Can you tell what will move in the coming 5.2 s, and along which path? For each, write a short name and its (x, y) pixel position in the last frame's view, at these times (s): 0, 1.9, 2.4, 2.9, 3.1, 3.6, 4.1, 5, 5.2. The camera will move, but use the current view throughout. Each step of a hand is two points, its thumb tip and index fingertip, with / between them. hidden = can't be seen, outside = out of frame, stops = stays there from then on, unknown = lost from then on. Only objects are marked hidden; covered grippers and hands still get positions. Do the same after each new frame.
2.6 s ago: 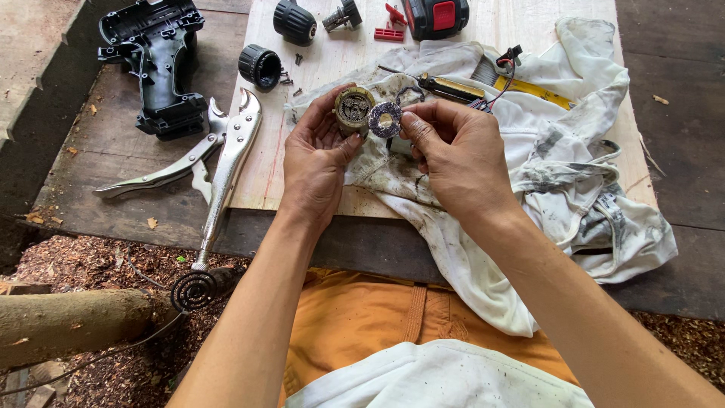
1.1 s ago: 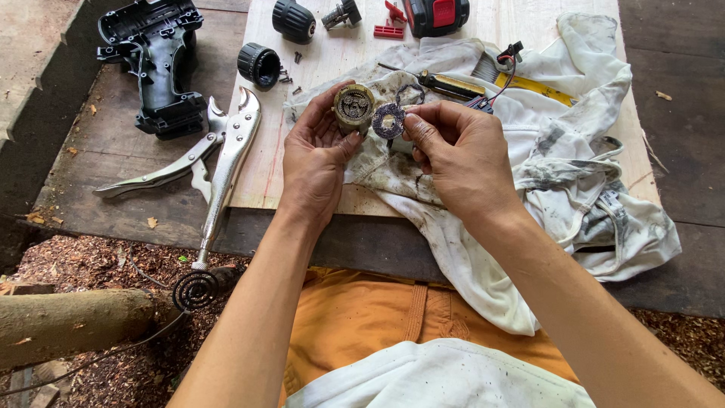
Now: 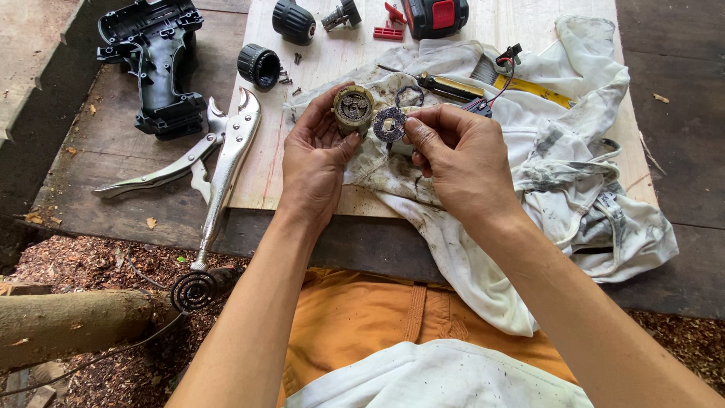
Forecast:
cylindrical drill gearbox with spring and shaft: (352, 109) hidden hidden outside outside (340, 6) (344, 11) stops
flat greasy metal washer: (390, 125) (374, 119) stops
thin dark notched metal ring: (409, 97) (409, 97) (404, 100) (411, 49) (410, 39) (413, 40) (410, 43) (419, 44) (423, 44)
right hand: (408, 123)/(400, 123) (430, 92)/(426, 91) (407, 104)/(421, 94) (434, 35)/(400, 49) (436, 30)/(398, 34) (430, 52)/(395, 36) (407, 43)/(387, 24) (410, 38)/(389, 22) (417, 37)/(391, 24)

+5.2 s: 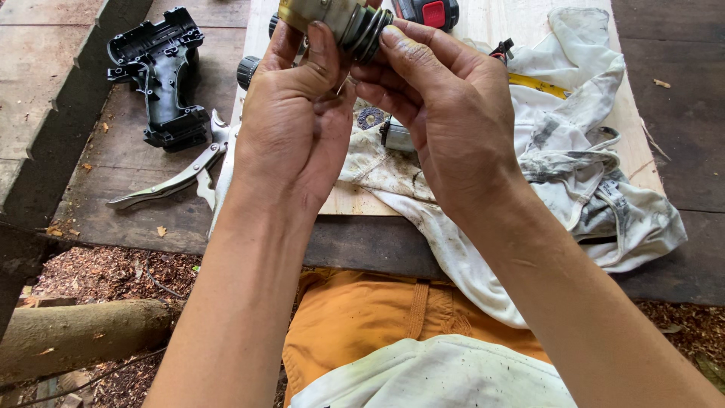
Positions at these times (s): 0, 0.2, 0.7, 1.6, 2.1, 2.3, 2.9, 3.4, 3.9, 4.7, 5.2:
cylindrical drill gearbox with spring and shaft: (335, 18) (336, 16) (332, 17) (341, 22) (320, 17) (315, 18) (312, 20) (307, 21) (285, 18) (292, 22) (305, 27)
thin dark notched metal ring: (377, 36) (378, 33) (376, 31) (374, 54) (378, 62) (390, 55) (384, 55) (382, 53) (380, 57) stops
left hand: (328, 38)/outside (331, 47)/outside (325, 41)/outside (324, 32)/outside (292, 16)/outside (278, 18)/(286, 5) (254, 12)/(297, 10) (246, 17)/(292, 16) (234, 13)/(283, 8) (232, 14)/(290, 10) (243, 16)/(300, 13)
right hand: (399, 37)/(375, 27) (398, 35)/(375, 22) (388, 37)/(376, 10) (400, 55)/(366, 43) (416, 58)/(378, 60) (428, 50)/(392, 52) (422, 53)/(384, 54) (420, 52)/(384, 52) (420, 57)/(384, 57) (423, 56)/(386, 57) (426, 60)/(386, 57)

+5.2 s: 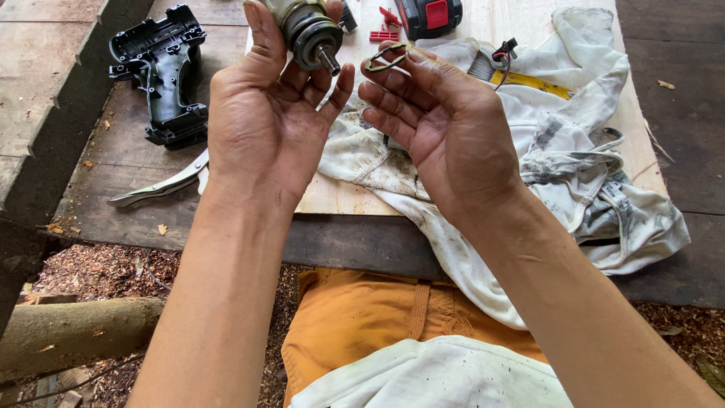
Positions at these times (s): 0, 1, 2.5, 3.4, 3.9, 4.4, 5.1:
cylindrical drill gearbox with spring and shaft: (306, 25) (301, 36) (357, 94) (357, 102) stops
thin dark notched metal ring: (386, 58) (391, 75) (393, 101) stops
left hand: (243, 14)/(301, 11) (273, 35)/(298, 31) (375, 100)/(353, 116) (361, 125)/(339, 115) (349, 138)/(341, 124) stops
right hand: (429, 59)/(389, 56) (414, 71)/(397, 66) (410, 82)/(413, 64) (427, 131)/(447, 94) (429, 129)/(446, 100) (425, 129)/(443, 103) (428, 134)/(449, 101)

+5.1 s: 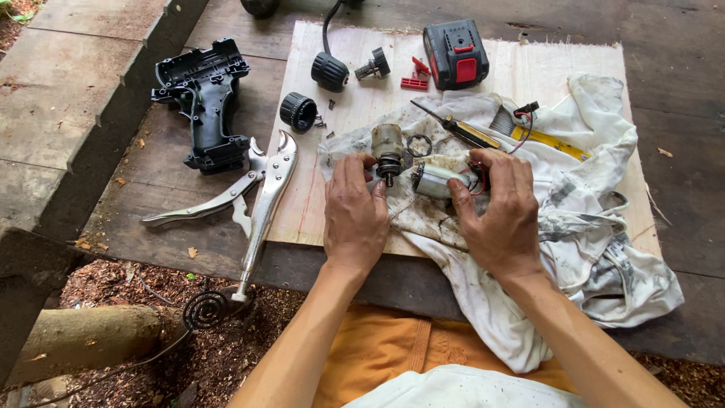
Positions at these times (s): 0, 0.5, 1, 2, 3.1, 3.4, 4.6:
cylindrical drill gearbox with spring and shaft: (387, 148) (387, 148) (387, 148) (380, 134) (380, 88) (392, 85) (376, 114)
left hand: (376, 180)/(369, 161) (370, 183)/(368, 164) (379, 163)/(356, 135) (367, 139)/(363, 110) (379, 90)/(383, 84) (409, 102)/(391, 68) (364, 111)/(385, 107)
right hand: (454, 182)/(476, 155) (452, 179)/(471, 155) (448, 162)/(461, 136) (399, 160)/(408, 138) (385, 129)/(404, 103) (412, 133)/(416, 122) (408, 147)/(410, 131)

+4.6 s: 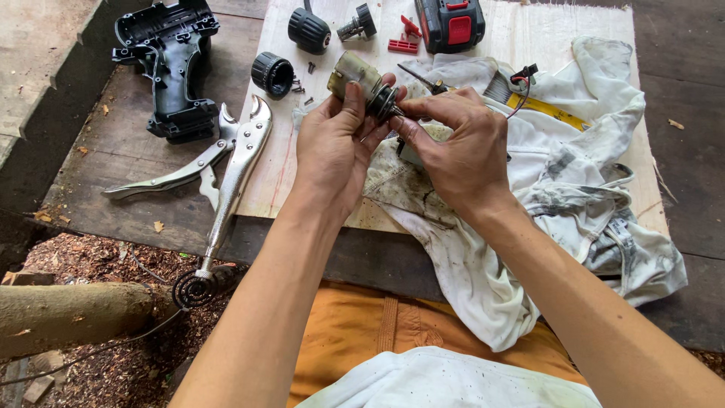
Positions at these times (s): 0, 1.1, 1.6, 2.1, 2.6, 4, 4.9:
cylindrical drill gearbox with spring and shaft: (362, 85) (357, 83) (369, 103) (371, 107) (368, 105) stops
thin dark notched metal ring: (404, 114) (404, 114) (404, 114) (403, 114) (394, 77) (369, 101) (370, 99)
left hand: (349, 81)/(373, 77) (363, 89)/(364, 74) (386, 118)/(373, 81) (386, 123)/(365, 83) (386, 122)/(368, 82) (385, 120)/(369, 82) (383, 108)/(368, 76)
right hand: (396, 121)/(397, 103) (400, 127)/(403, 110) (414, 137)/(420, 126) (409, 119)/(411, 97) (406, 71)/(411, 73) (381, 84)/(389, 77) (368, 117)/(380, 81)

